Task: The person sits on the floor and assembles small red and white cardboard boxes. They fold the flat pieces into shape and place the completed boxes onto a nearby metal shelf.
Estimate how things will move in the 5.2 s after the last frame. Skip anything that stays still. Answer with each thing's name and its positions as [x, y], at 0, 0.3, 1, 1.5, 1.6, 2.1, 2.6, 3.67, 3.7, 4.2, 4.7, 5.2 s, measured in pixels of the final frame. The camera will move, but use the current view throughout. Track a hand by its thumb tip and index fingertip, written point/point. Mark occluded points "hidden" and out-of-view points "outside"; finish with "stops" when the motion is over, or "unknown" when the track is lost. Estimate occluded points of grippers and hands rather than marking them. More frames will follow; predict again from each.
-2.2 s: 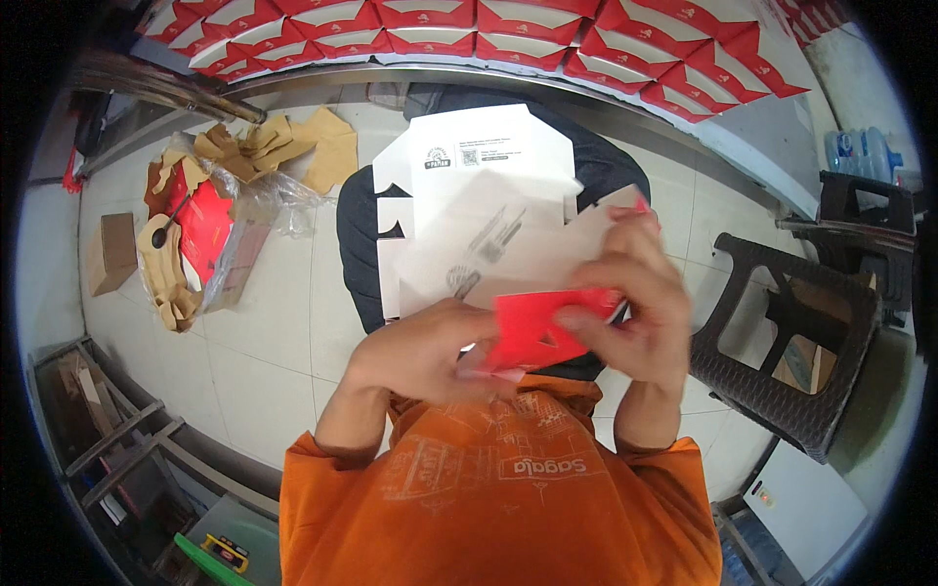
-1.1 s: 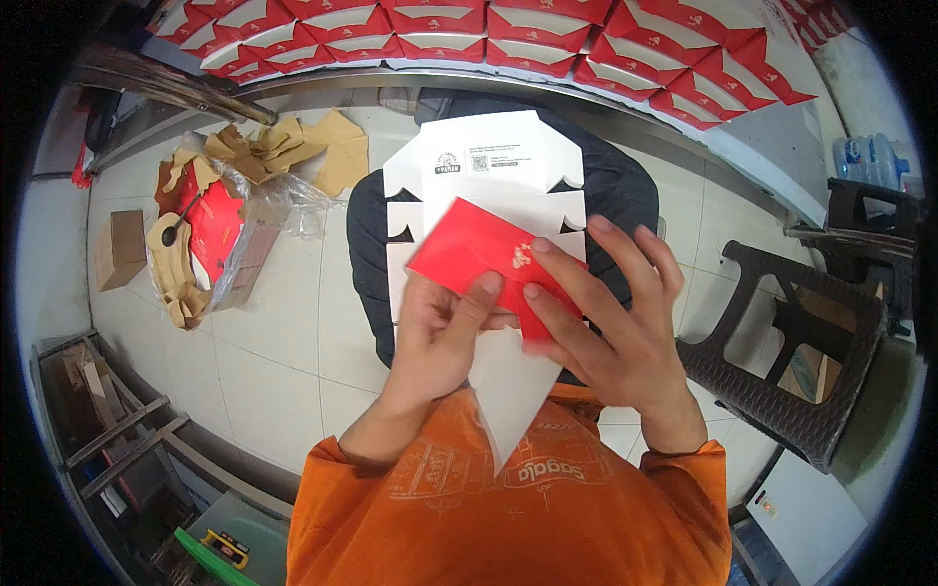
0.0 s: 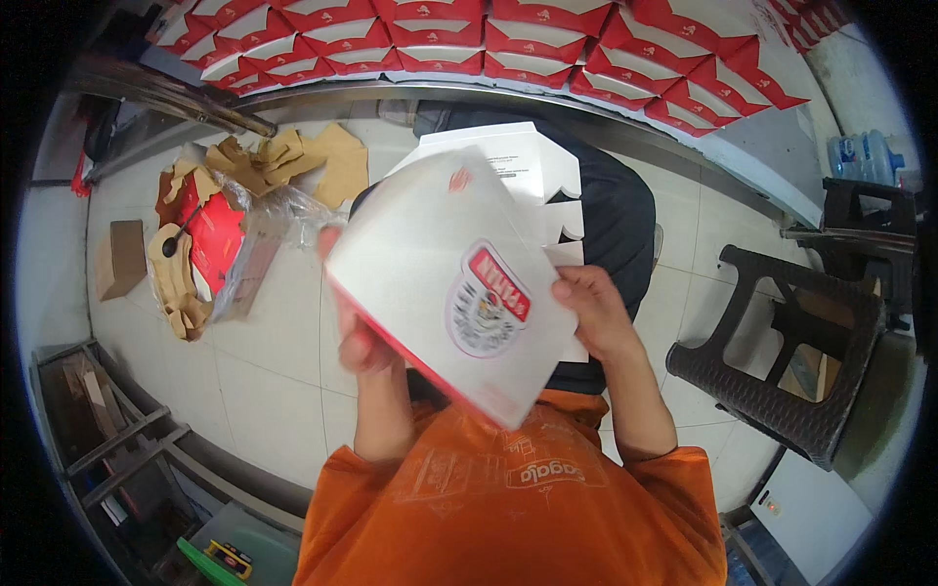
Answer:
red and white cardboard box: [451, 286] [495, 304] [459, 318] [526, 284] [517, 285] [250, 114] hidden outside stops
red and white cardboard box: [520, 176] [520, 176] [520, 176] [520, 176] [520, 176] [520, 176] [520, 176] [488, 214] [487, 218] [507, 297] [528, 273] [516, 313]
left hand: [378, 351]/[361, 224] [453, 338]/[483, 236] [387, 347]/[412, 224] [474, 267]/[434, 205] [468, 255]/[421, 199] [287, 165]/[250, 149] [158, 2]/[145, 43] [556, 287]/[541, 254] [559, 294]/[545, 258] [505, 343]/[488, 356] [438, 391]/[448, 345] [504, 367]/[509, 367]
right hand: [547, 288]/[536, 275] [510, 292]/[552, 209] [519, 299]/[513, 244] [569, 276]/[586, 240] [562, 291]/[577, 244] [480, 273]/[517, 185] [574, 288]/[597, 259] [580, 318]/[586, 307] [578, 314]/[587, 300] [557, 330]/[564, 298] [590, 332]/[610, 241] [572, 423]/[571, 388]

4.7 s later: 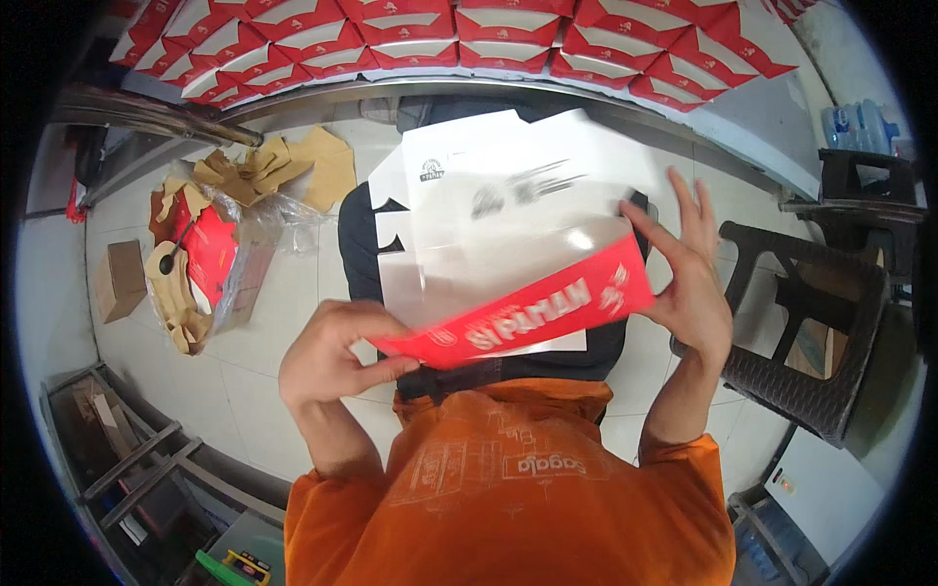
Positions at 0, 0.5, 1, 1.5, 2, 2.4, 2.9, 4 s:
red and white cardboard box: [513, 264] [503, 306] [482, 318] [465, 325] [471, 277] [489, 283] [476, 323] [469, 289]
left hand: [430, 390]/[437, 343] [496, 361]/[502, 361] [497, 365]/[507, 350] [452, 282]/[460, 251] [500, 280]/[489, 253] [291, 335]/[355, 256] [456, 379]/[447, 233] [395, 246]/[390, 224]
right hand: [584, 320]/[597, 224] [568, 416]/[563, 380] [525, 344]/[535, 313] [505, 341]/[510, 299] [524, 326]/[503, 251] [568, 240]/[567, 206] [520, 332]/[503, 275] [508, 317]/[500, 259]

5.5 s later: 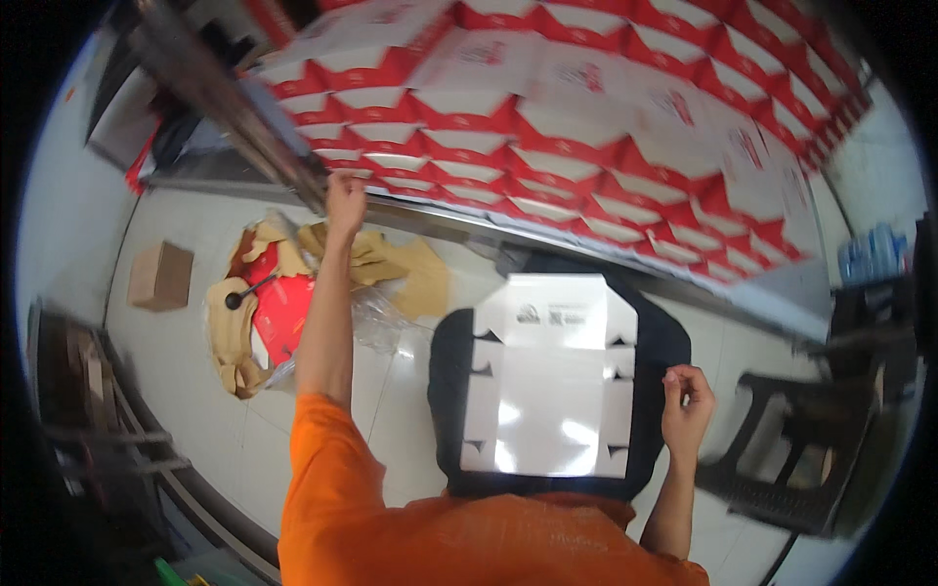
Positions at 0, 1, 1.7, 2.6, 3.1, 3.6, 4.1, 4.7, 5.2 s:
red and white cardboard box: [550, 378] [597, 375] [591, 416] [578, 424] [563, 395] [556, 445] [560, 435] [568, 429] [578, 429]
left hand: [368, 185]/[360, 179] [603, 404]/[598, 382] [550, 451]/[533, 462] [554, 475]/[560, 469] [538, 402]/[542, 383] [551, 407]/[556, 400] [560, 397]/[561, 389] [559, 394]/[565, 383] [574, 401]/[586, 394]
right hand: [671, 374]/[669, 376] [621, 444]/[630, 431] [588, 446]/[596, 410] [596, 462]/[603, 451] [557, 480]/[577, 449] [585, 448]/[592, 431] [579, 449]/[586, 441] [592, 442]/[596, 435] [600, 443]/[611, 431]

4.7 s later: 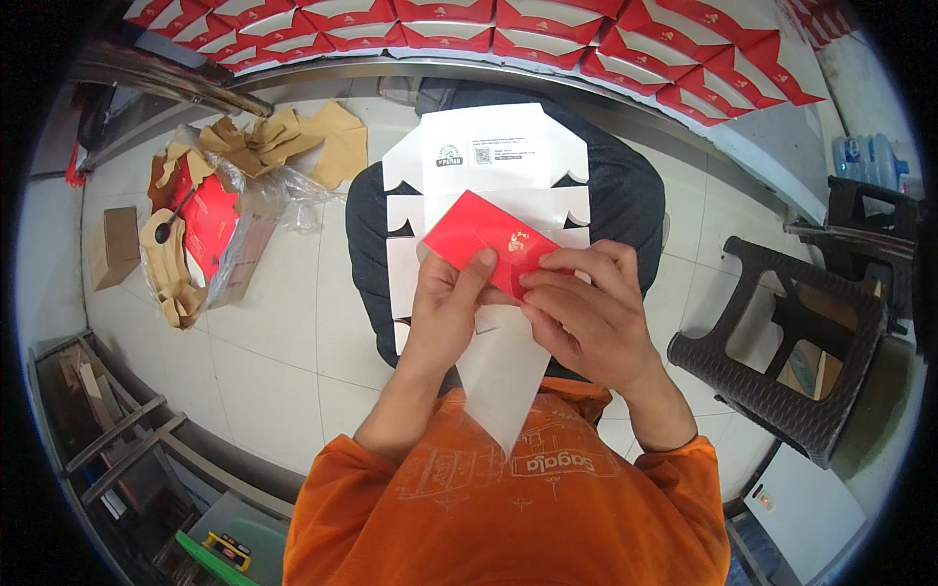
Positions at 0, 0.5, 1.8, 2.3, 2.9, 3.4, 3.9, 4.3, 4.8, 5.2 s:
red and white cardboard box: [494, 293] [507, 293] [531, 281] [502, 313] [502, 284] [489, 297] outside outside hidden hidden
red and white cardboard box: [488, 176] [488, 176] [488, 176] [488, 176] [488, 176] [488, 176] [488, 176] [472, 239] [565, 210] [567, 188]
left hand: [481, 244]/[493, 230] [504, 254]/[524, 244] [394, 345]/[435, 280] [494, 371]/[494, 218] [383, 303]/[405, 209] [431, 229]/[426, 197] [523, 234]/[487, 199] [557, 257]/[547, 238] [541, 254]/[539, 228] [563, 277]/[547, 221]
right hand: [534, 311]/[536, 302] [545, 312]/[557, 296] [600, 264]/[605, 218] [516, 353]/[534, 275] [562, 293]/[563, 249] [534, 356]/[522, 294] unknown

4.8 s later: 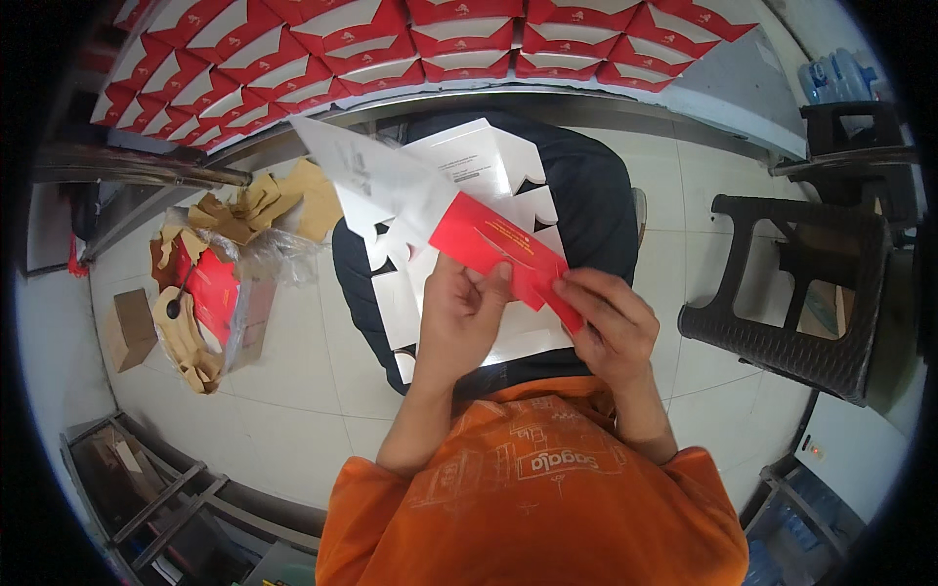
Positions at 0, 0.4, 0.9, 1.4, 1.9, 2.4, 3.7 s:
red and white cardboard box: [447, 227] [434, 210] [447, 315] [416, 330] [433, 291] [426, 330] [433, 323]
left hand: [505, 263]/[498, 239] [533, 280]/[503, 231] [454, 335]/[437, 358] [445, 364]/[416, 366] [418, 383]/[414, 359] [482, 371]/[483, 370] [468, 302]/[469, 277]
right hand: [559, 311]/[562, 285] [540, 293]/[547, 263] [513, 331]/[509, 303] [505, 352]/[483, 302] [557, 312]/[554, 220] [538, 400]/[534, 377] [507, 328]/[491, 295]

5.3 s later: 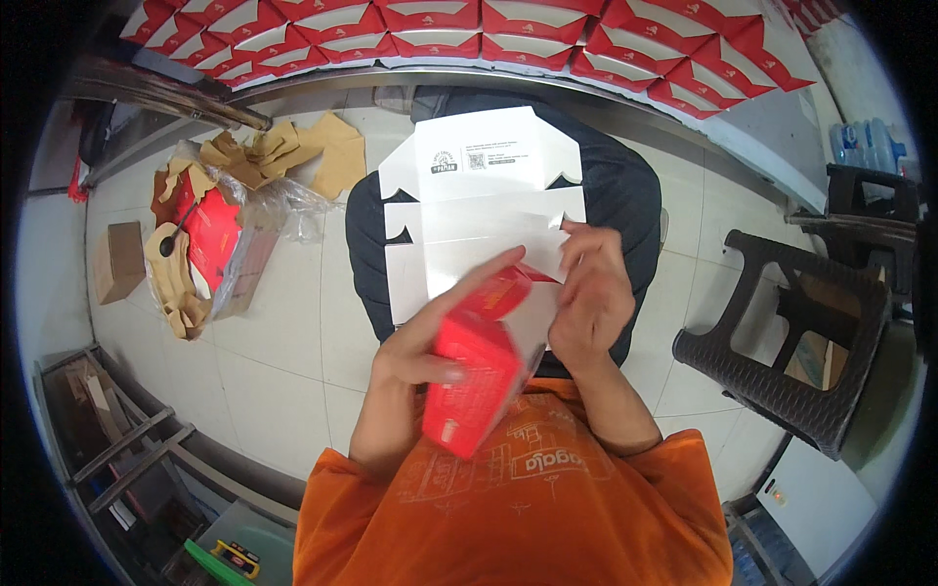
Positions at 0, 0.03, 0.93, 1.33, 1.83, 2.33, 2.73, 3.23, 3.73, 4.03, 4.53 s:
red and white cardboard box: [491, 352] [488, 349] [469, 370] outside hidden hidden hidden hidden hidden hidden hidden
red and white cardboard box: [478, 220] [478, 220] [478, 220] [478, 220] [484, 245] [500, 227] [455, 206] [500, 279] [513, 247] [503, 290] [495, 292]
left hand: [455, 364]/[487, 244] [442, 354]/[474, 238] [478, 236]/[498, 242] [604, 253]/[559, 214] [524, 247]/[532, 282] [503, 251]/[523, 232] [564, 310]/[557, 259] [474, 321]/[463, 340] [416, 370]/[426, 335] [521, 385]/[529, 351] [483, 364]/[490, 361]
right hand: [573, 265]/[554, 264] [581, 253]/[561, 252] [556, 389]/[517, 335] unknown

